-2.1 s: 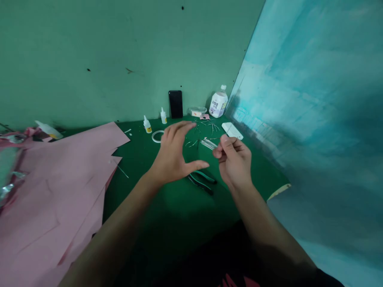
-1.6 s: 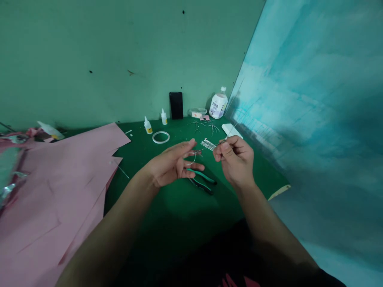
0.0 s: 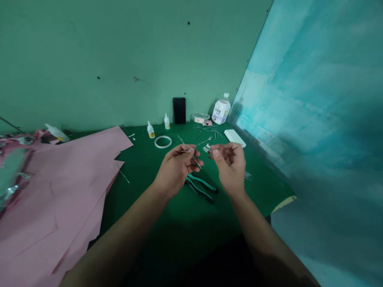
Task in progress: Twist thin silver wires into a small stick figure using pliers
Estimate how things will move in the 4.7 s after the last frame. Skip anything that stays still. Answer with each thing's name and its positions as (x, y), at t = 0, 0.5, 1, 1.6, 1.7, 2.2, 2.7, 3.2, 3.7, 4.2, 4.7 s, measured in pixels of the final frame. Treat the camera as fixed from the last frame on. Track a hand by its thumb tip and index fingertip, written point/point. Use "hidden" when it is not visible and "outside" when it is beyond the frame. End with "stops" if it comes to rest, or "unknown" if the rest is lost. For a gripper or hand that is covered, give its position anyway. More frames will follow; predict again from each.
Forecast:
thin silver wire stick figure: (194, 150) (182, 147) (172, 145) (170, 140) (167, 138) (166, 137) (172, 140) (180, 143) (181, 144) stops
green and black pliers: (199, 185) (199, 185) (199, 185) (199, 185) (199, 185) (192, 181) (212, 174) (216, 160) (217, 160) (216, 160) (213, 162)
left hand: (198, 149)/(196, 149) (165, 128)/(184, 145) (174, 155)/(177, 154) (171, 144)/(175, 138) (169, 140)/(171, 136) (169, 136)/(171, 140) (176, 140)/(175, 142) (184, 145)/(179, 147) (182, 146)/(179, 147) (183, 146)/(181, 146) (182, 145)/(181, 144)
right hand: (214, 149)/(224, 147) (185, 134)/(187, 138) (167, 150)/(170, 149) (173, 135)/(177, 145) (179, 137)/(179, 144) (192, 188)/(195, 189) (210, 193)/(201, 190) (220, 177)/(215, 163) (221, 176)/(215, 164) (221, 176)/(215, 166) (217, 179)/(211, 166)

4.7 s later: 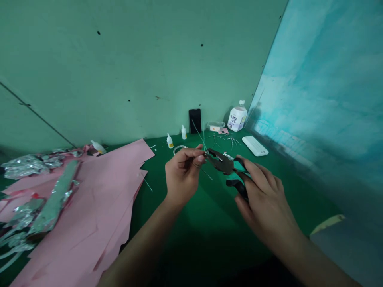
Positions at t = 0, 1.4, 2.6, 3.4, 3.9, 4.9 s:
thin silver wire stick figure: (204, 153) (199, 153) (196, 153) (180, 143) (180, 146) (188, 153)
green and black pliers: (233, 171) (230, 174) (238, 173) (231, 183) (234, 181) (222, 182)
left hand: (203, 156)/(202, 155) (199, 157)/(203, 156) (201, 153)/(194, 155) (180, 139)/(187, 140) (189, 143)/(194, 146) (196, 152)/(202, 152)
right hand: (240, 189)/(232, 176) (238, 190)/(234, 184) (243, 193)/(237, 181) (235, 196)/(226, 184) (235, 191)/(226, 179) (222, 181)/(221, 178)

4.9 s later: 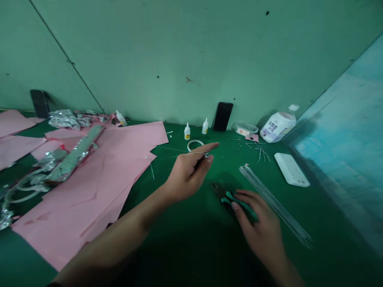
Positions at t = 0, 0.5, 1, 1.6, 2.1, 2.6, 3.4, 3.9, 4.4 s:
thin silver wire stick figure: (202, 156) (226, 189) (227, 200) (227, 144) (260, 135) (237, 130) (246, 142) (254, 139) (242, 144)
left hand: (213, 160)/(221, 161) (234, 209)/(237, 183) (227, 204)/(232, 190) (196, 144)/(191, 137) (237, 136)/(222, 127) (221, 130)/(216, 137) (236, 138)/(231, 141) (252, 134)/(247, 146) (244, 137)/(238, 152)
right hand: (234, 203)/(234, 197) (230, 199)/(225, 196) (232, 192)/(228, 190) (238, 140)/(236, 138) (265, 130)/(268, 133) (260, 139)/(257, 136) (245, 144)/(243, 145) (250, 143)/(250, 147) (241, 150)/(240, 154)

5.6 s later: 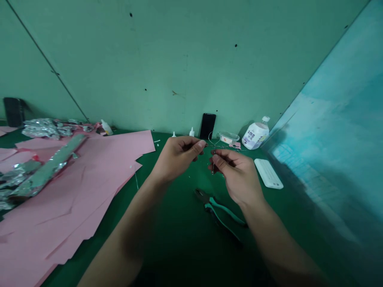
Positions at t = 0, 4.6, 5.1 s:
thin silver wire stick figure: (214, 151) (232, 190) (223, 190)
right hand: (212, 155)/(211, 153) (232, 183)/(229, 179) (225, 186)/(221, 181)

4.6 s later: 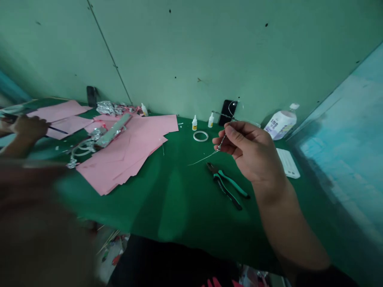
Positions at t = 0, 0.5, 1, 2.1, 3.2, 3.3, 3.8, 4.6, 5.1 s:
thin silver wire stick figure: (225, 134) (220, 136) (213, 137) (201, 154) (191, 151) (192, 151) (178, 147) (174, 149) (176, 150)
right hand: (225, 127)/(224, 128) (220, 130)/(219, 131) (211, 140)/(210, 133) (202, 148)/(202, 139) (197, 151)/(196, 144) (198, 150)/(198, 146) (195, 160)/(194, 158) (185, 160)/(189, 162) (192, 161)/(197, 169)

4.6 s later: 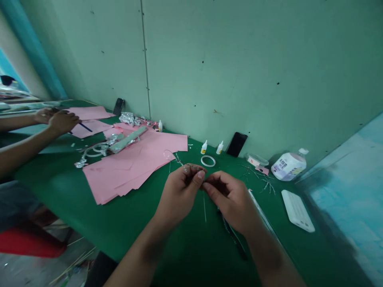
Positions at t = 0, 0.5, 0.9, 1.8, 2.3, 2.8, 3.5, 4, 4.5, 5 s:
thin silver wire stick figure: (193, 171) (194, 172) (210, 178) (223, 177) (226, 175) (234, 178) (242, 175) (242, 176) (246, 178) (239, 176)
left hand: (204, 172)/(206, 174) (202, 175)/(207, 179) (204, 186)/(210, 193) (227, 193)/(225, 207) (218, 190)/(224, 205) (227, 195)/(223, 222) (236, 202)/(240, 220) (237, 203)/(244, 221) (229, 198)/(234, 217) (229, 202)/(227, 211)
right hand: (203, 185)/(205, 188) (208, 187)/(212, 197) (204, 184)/(203, 176) (217, 174)/(211, 182) (221, 175)/(214, 182) (230, 175)/(221, 182) (238, 177)/(228, 181) (239, 178)/(228, 180) (244, 181)/(232, 187) (231, 183)/(222, 191)

